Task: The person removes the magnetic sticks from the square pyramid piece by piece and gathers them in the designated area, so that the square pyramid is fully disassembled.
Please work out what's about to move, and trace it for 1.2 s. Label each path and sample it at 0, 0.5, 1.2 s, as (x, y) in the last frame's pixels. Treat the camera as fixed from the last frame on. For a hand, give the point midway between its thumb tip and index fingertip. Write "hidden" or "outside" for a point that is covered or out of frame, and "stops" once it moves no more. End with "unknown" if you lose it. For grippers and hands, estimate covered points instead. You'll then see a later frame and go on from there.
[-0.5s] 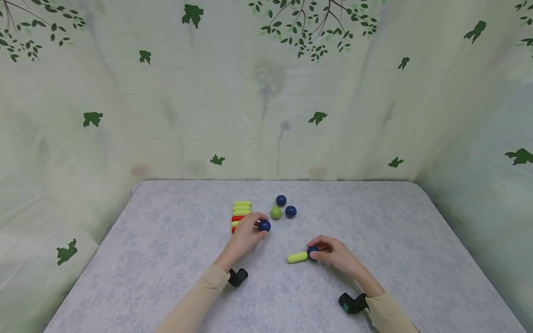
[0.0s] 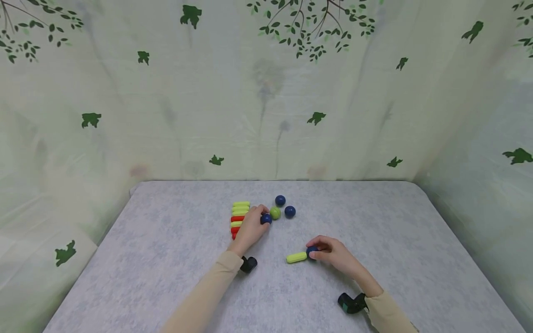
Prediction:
yellow-green magnetic stick: (297, 257) (297, 258) (274, 246)
left hand: (262, 218) (282, 248) (266, 247)
right hand: (301, 249) (300, 248) (295, 239)

